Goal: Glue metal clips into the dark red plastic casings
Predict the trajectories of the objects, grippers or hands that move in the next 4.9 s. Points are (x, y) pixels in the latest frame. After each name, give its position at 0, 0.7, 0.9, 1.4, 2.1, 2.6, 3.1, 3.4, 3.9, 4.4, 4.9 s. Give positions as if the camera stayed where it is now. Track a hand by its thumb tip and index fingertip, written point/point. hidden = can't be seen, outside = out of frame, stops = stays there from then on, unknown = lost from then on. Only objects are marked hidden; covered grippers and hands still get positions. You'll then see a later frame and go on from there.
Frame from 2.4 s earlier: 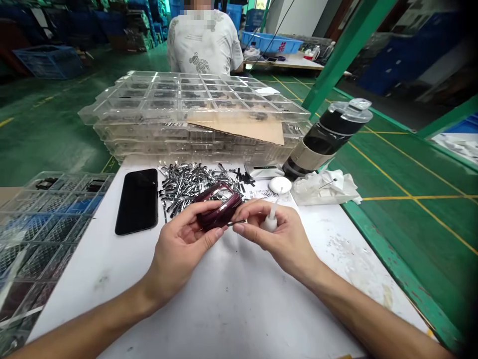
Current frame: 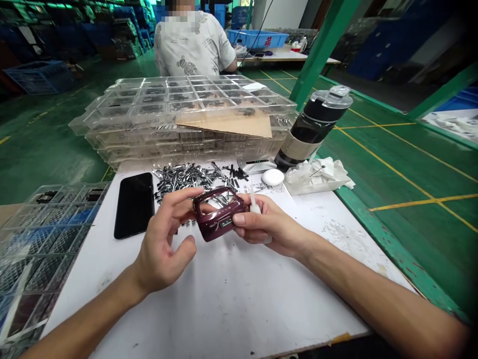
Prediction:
dark red plastic casing: (220, 212) (210, 262) (213, 250) (204, 221) (209, 235) stops
small white glue bottle: (258, 214) (250, 243) (250, 239) (252, 207) (276, 186) (259, 194) (255, 198) (255, 199) (259, 197) (255, 202) (257, 205)
left hand: (203, 231)/(202, 192) (217, 246)/(228, 237) (219, 250)/(230, 237) (217, 216)/(216, 212) (223, 232)/(222, 232) stops
right hand: (234, 220)/(238, 218) (223, 240)/(228, 242) (220, 232)/(222, 237) (237, 214)/(230, 194) (260, 188)/(260, 175) (256, 194)/(252, 194) (250, 199)/(248, 196) (249, 199)/(247, 197) (255, 194)/(252, 196) (251, 203)/(247, 200) (255, 206)/(248, 203)

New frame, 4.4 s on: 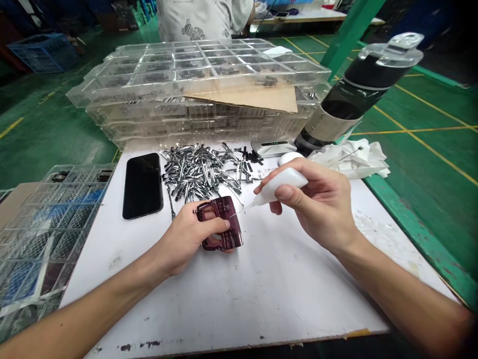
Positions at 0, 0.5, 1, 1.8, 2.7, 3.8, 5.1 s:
small white glue bottle: (279, 186) (283, 190) (280, 192) (413, 138) (346, 175) (303, 195) (298, 202)
thin metal pin tool: (351, 154) (351, 154) (351, 154) (351, 154) (276, 182) (255, 206) (256, 215)
right hand: (276, 187)/(269, 184) (280, 191)/(271, 188) (275, 194)/(267, 190) (371, 137)/(375, 125) (302, 168)/(313, 167) (265, 195)/(274, 201) (262, 206)/(269, 211)

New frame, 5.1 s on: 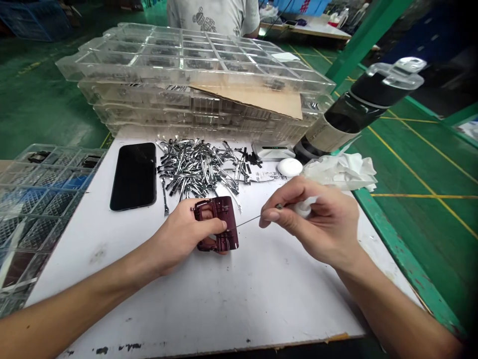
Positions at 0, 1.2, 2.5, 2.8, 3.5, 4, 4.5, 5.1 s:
dark red plastic casing: (216, 224) (220, 230) (223, 189) (226, 192) (231, 187) (230, 191) (233, 193) (238, 191)
small white glue bottle: (302, 207) (406, 153) (276, 191) (278, 194) (286, 205) (284, 198) (289, 209) (292, 205)
thin metal pin tool: (255, 217) (357, 162) (347, 163) stops
chrome metal clip: hidden hidden hidden (255, 177) (257, 181) (245, 190) (249, 191) (253, 187)
left hand: (231, 223)/(222, 224) (239, 229)/(233, 236) (229, 200)/(217, 179) (225, 199)/(223, 179) (233, 216)/(237, 183) (230, 209)/(236, 186) (229, 207)/(236, 187) (227, 204)/(238, 185)
right hand: (264, 209)/(271, 214) (369, 144)/(376, 152) (256, 190)/(252, 184) (261, 179)/(257, 182) (263, 178)/(265, 181) (256, 183)/(264, 182) (262, 183)/(264, 185) (272, 173)/(268, 188)

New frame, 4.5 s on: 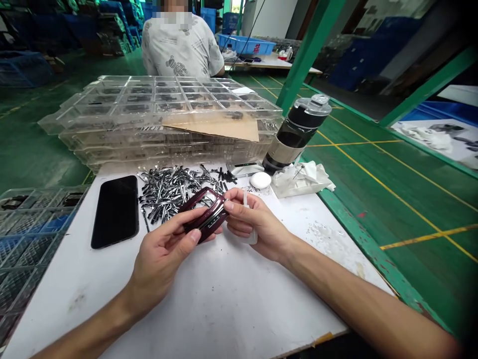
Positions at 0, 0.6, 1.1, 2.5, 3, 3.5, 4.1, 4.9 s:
dark red plastic casing: (204, 214) (208, 212) (213, 213) (210, 215) (206, 214) (209, 213) (208, 214) (185, 246)
small white glue bottle: (250, 221) (252, 218) (254, 219) (249, 218) (248, 218) (250, 217) (247, 212) (236, 219)
left hand: (201, 228)/(207, 208) (199, 226)/(207, 206) (202, 226)/(211, 211) (189, 221)/(209, 207) (200, 225)/(206, 207) (201, 226)/(211, 208) (204, 228)/(210, 216) (200, 242)/(211, 231)
right hand: (225, 203)/(230, 203) (231, 194)/(234, 205) (229, 197)/(235, 205) (228, 196)/(232, 203) (224, 198)/(228, 205) (228, 195)/(230, 202) (228, 196)/(229, 209) (219, 228)/(214, 213)

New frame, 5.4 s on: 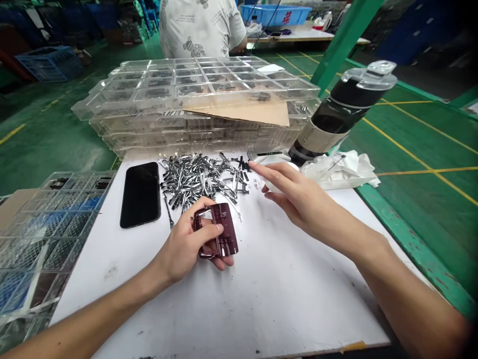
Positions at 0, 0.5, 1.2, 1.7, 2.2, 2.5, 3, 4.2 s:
small white glue bottle: (267, 202) (278, 189) (269, 197) (269, 196) (280, 192) (269, 211) (263, 217) (389, 156)
right hand: (271, 192)/(248, 167) (263, 201)/(271, 187) (255, 206)/(258, 194) (257, 205)/(258, 193) (275, 199)/(273, 190) (263, 221)/(258, 209) (255, 229)/(252, 217) (346, 157)/(350, 154)

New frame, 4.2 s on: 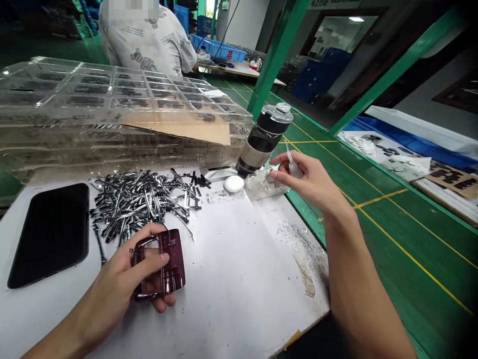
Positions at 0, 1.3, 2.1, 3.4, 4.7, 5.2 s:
dark red plastic casing: (159, 265) (160, 264) (160, 264) (160, 263) (164, 262) (169, 266)
small white glue bottle: (295, 171) (224, 215) (213, 239) (217, 236) (307, 164) (249, 199)
thin metal pin tool: (267, 178) (194, 224) (193, 260) (193, 256) (279, 170) hidden
left hand: (176, 247)/(170, 235) (171, 250)/(167, 245) (171, 251)/(168, 244) (171, 252)/(169, 242) (183, 246)/(171, 230) (183, 258)/(177, 237)
right hand: (271, 171)/(274, 169) (197, 214)/(204, 220) (189, 254)/(195, 259) (188, 253)/(196, 256) (283, 157)/(285, 167) (221, 206)/(220, 194)

